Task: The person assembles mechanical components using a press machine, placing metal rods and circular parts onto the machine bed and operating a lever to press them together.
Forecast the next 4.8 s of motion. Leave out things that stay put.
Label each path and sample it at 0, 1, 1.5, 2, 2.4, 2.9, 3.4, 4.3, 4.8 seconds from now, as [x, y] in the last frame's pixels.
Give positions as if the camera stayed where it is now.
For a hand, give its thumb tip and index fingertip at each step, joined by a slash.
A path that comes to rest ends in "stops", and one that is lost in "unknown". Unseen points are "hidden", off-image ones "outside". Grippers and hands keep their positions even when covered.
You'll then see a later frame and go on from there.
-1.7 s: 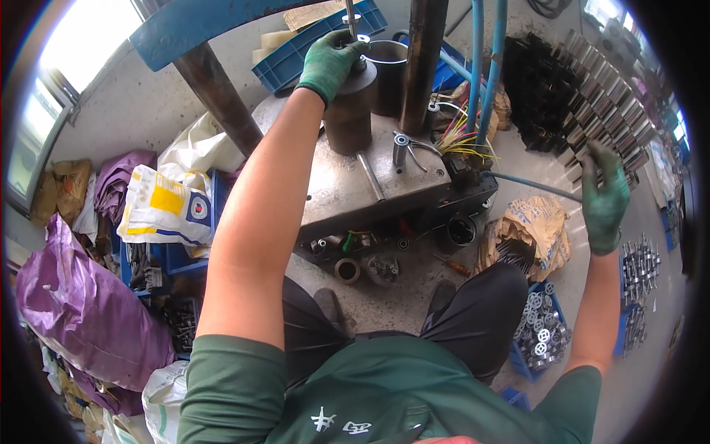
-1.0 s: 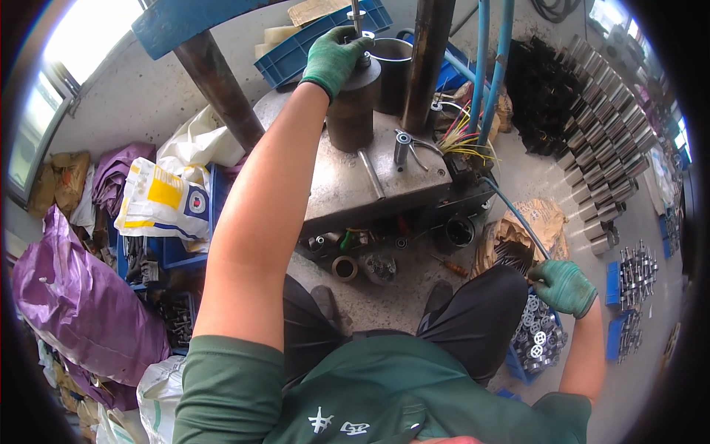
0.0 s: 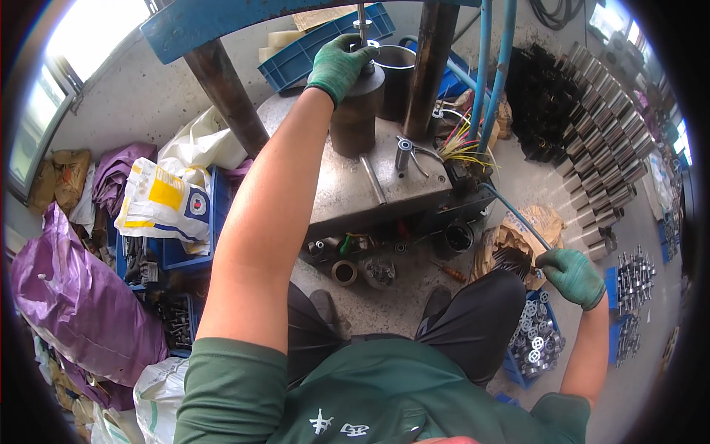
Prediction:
blue lever with ball knob: [524, 220] [533, 210] [543, 153] [543, 188] [535, 207] stops
steel shaft and gear assembly: [365, 41] [364, 41] [365, 43] [409, 159] [432, 246] [516, 305] [492, 423] hidden hidden
left hand: [379, 49]/[369, 41] [377, 48]/[369, 42] [381, 55]/[367, 40] [409, 185]/[411, 143] [418, 269]/[435, 248] [382, 287]/[392, 271] [365, 283]/[382, 266] [227, 350]/[227, 349] [251, 350]/[234, 343]
right hand: [547, 270]/[541, 264] [568, 219]/[566, 207] [568, 77]/[571, 71] [579, 154]/[584, 140] [432, 248]/[442, 222] [523, 302]/[525, 303] [496, 424]/[495, 429] [471, 243]/[469, 242] [468, 234]/[465, 235]

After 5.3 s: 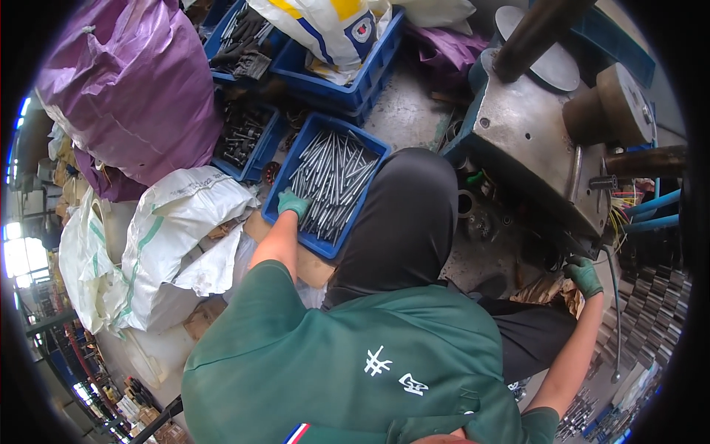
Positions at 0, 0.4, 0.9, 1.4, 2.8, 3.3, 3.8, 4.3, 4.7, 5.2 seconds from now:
bunch of steel rods: hidden hidden [304, 201] [294, 199] [549, 91] [557, 129] stops
steel rod: hidden hidden hidden hidden hidden hidden [542, 95] [590, 206] [594, 208] [591, 212]
small ring bearing: hidden hidden hidden hidden hidden hidden [603, 173] [610, 199] [613, 207] [609, 214]
left hand: [311, 200]/[287, 188] [314, 198]/[291, 187] [309, 196]/[288, 186] [293, 201]/[282, 188] [538, 100]/[524, 68] [528, 121]/[526, 109] [538, 101]/[541, 97] [575, 211]/[571, 216] [576, 211]/[571, 212] [574, 215]/[574, 209]
right hand: [568, 266]/[564, 262] [568, 266]/[564, 259] [567, 269]/[562, 263] [563, 262]/[561, 254] [599, 208]/[602, 197] [596, 185]/[606, 173] [599, 184]/[606, 175] [611, 210]/[613, 191] [615, 219]/[621, 205] [619, 218]/[614, 201]

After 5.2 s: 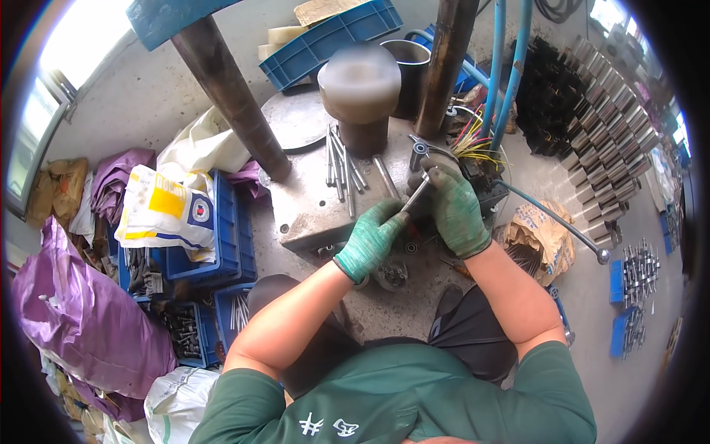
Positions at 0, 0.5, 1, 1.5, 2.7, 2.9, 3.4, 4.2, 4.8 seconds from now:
steel rod: [415, 195] [420, 194] [439, 171] [487, 196] hidden hidden [498, 353] [430, 229] [429, 239]
small ring bearing: [427, 179] [429, 180] [451, 163] hidden hidden hidden hidden [429, 221] [426, 232]
round metal gear: hidden hidden hidden hidden hidden [514, 325] [503, 344] [408, 191] [356, 64]
left hand: [405, 214]/[409, 206] [405, 218]/[410, 206] [371, 192]/[366, 179] [316, 173]/[304, 170] [312, 167]/[295, 151] [297, 164]/[281, 146] [318, 175]/[320, 156] [434, 251]/[442, 239] [433, 251]/[438, 244]
right hand: [437, 171]/[423, 163] [441, 174]/[419, 163] [433, 164]/[428, 154] [485, 215]/[482, 200] [513, 330]/[513, 329] [507, 324]/[517, 323] [514, 339]/[498, 342] [410, 208]/[422, 170] [375, 59]/[375, 48]

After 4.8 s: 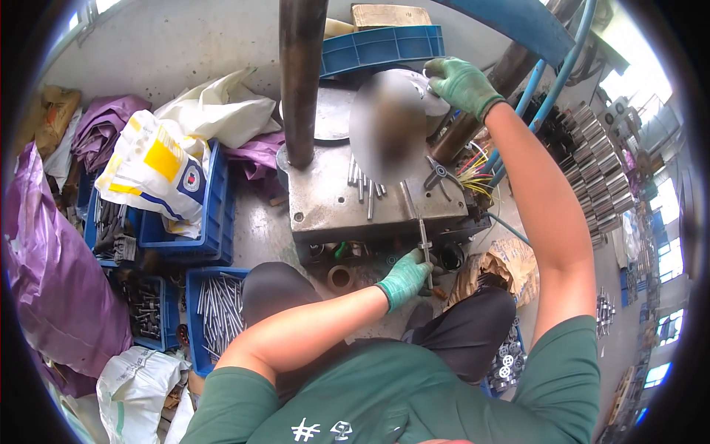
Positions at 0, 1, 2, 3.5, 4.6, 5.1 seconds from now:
blue lever with ball knob: [510, 229] [510, 229] [543, 204] [545, 204] [529, 244] [516, 253]
steel rod: [426, 252] [417, 248] [394, 153] [402, 66] [404, 68] hidden
small ring bearing: [425, 245] [415, 238] [387, 151] [405, 41] stops
round metal gear: [430, 84] hidden [447, 93] stops
steel sleeve tube: [407, 200] [408, 199] [333, 132] outside [407, 8] [411, 7]
left hand: [429, 263]/[434, 258] [423, 254]/[424, 253] [409, 156]/[396, 124] [412, 48]/[404, 36] [411, 57]/[405, 43] [416, 62]/[409, 62]
right hand: [426, 81]/[424, 71] [479, 208]/[475, 199] [580, 156]/[586, 148] [577, 163]/[580, 147] [550, 275]/[544, 258] [536, 304]/[532, 289]

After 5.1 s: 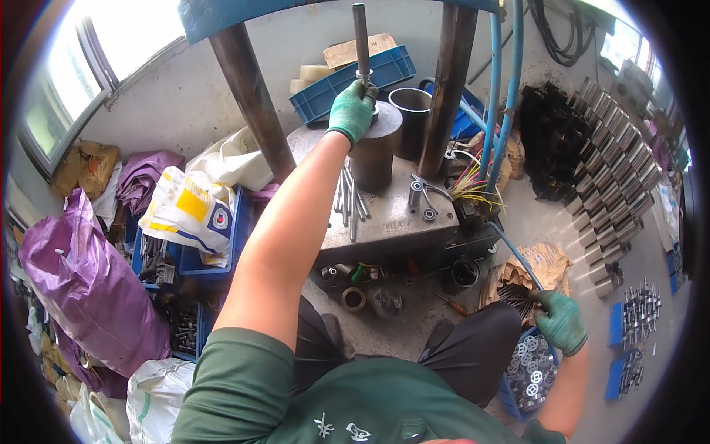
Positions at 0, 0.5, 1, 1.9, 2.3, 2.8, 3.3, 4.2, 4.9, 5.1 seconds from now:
blue lever with ball knob: [519, 258] [519, 262] [517, 256] [517, 262] [519, 259] [525, 254] [524, 254] [540, 192] [545, 216] [542, 233]
round metal gear: [373, 113] [373, 113] [373, 113] [373, 113] [373, 113] [373, 113] [373, 113] [372, 112] [401, 276] [397, 275]
steel sleeve tube: [362, 39] [365, 43] [365, 51] [364, 67] [363, 63] [362, 65] [363, 64] [355, 54] [382, 219] [381, 216]
left hand: [374, 89]/[371, 91] [376, 89]/[374, 89] [376, 88]/[370, 86] [360, 76]/[365, 77] [361, 80]/[366, 79] [361, 85]/[367, 83] [361, 86]/[366, 85] [364, 90]/[366, 82] [391, 240]/[402, 252] [389, 242]/[399, 254]
right hand: [542, 312]/[536, 295] [532, 317]/[533, 316] [541, 301]/[542, 293] [529, 324]/[529, 320] [530, 320]/[533, 319] [543, 306]/[539, 295] [545, 306]/[538, 299] [564, 127]/[566, 124] [579, 176]/[580, 167] [574, 213]/[576, 203]

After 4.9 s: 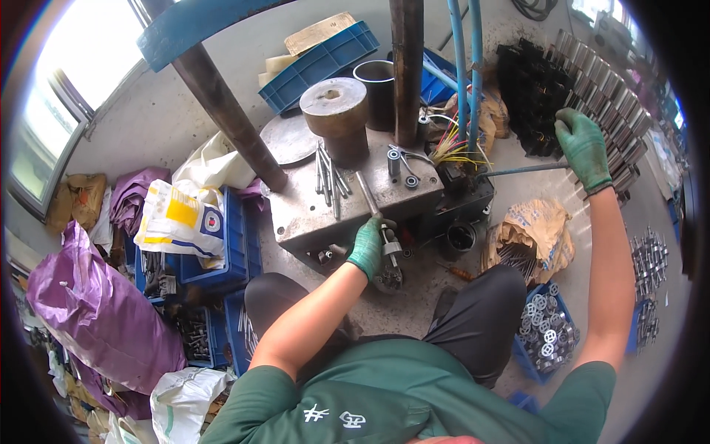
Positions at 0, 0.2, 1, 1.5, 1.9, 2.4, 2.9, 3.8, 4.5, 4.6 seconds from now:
blue lever with ball knob: [532, 169] [531, 186] [531, 202] stops
steel rod: [392, 251] [386, 246] [286, 185] [273, 189] stops
round metal gear: [392, 248] [388, 247] [289, 184] stops
small ring bearing: [412, 182] [412, 182] [412, 182] [412, 182] [413, 180] [401, 182] [400, 184] [397, 181] [374, 193] [374, 193]
steel rod: hidden hidden [335, 196] [335, 196] [332, 184] [380, 199] [394, 212] [385, 223] [362, 200] [365, 201]
left hand: [378, 213]/[391, 224] [376, 216]/[389, 227] [265, 189]/[271, 187] [317, 192]/[313, 189] [336, 199]/[328, 178] [378, 227]/[385, 206] [387, 240]/[396, 221] [378, 247]/[389, 232] [360, 224]/[368, 205] [364, 225]/[371, 207]
right hand: [561, 122]/[560, 113] [560, 160]/[561, 150] [414, 205]/[409, 194] [423, 188]/[420, 176] [414, 194]/[415, 188] [409, 184]/[404, 177] [416, 179]/[405, 172] [403, 184]/[407, 180] [400, 164]/[397, 150] [401, 164]/[397, 151]

